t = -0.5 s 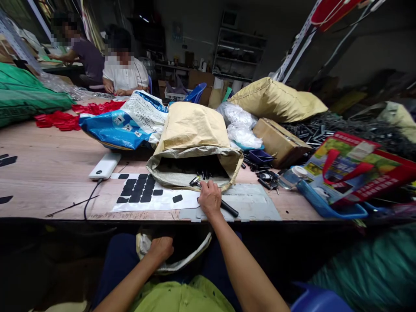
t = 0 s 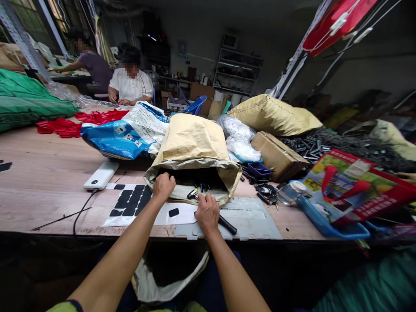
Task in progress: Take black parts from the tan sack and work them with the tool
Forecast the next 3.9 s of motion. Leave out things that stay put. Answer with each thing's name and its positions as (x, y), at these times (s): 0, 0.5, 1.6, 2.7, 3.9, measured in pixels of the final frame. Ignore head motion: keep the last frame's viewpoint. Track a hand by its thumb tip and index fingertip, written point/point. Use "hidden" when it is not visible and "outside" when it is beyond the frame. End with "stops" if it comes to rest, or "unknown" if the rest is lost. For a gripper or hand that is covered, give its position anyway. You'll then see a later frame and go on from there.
slim black part: hidden (174, 178) (184, 209) (183, 210) (185, 222)
left hand: (173, 178)/(172, 179) (176, 180)/(174, 179) (182, 213)/(182, 208) (178, 213)/(180, 207) (181, 224)/(184, 221)
right hand: (202, 202)/(199, 197) (201, 202)/(200, 197) (202, 212)/(197, 202) (203, 203)/(200, 199) (201, 204)/(200, 200)

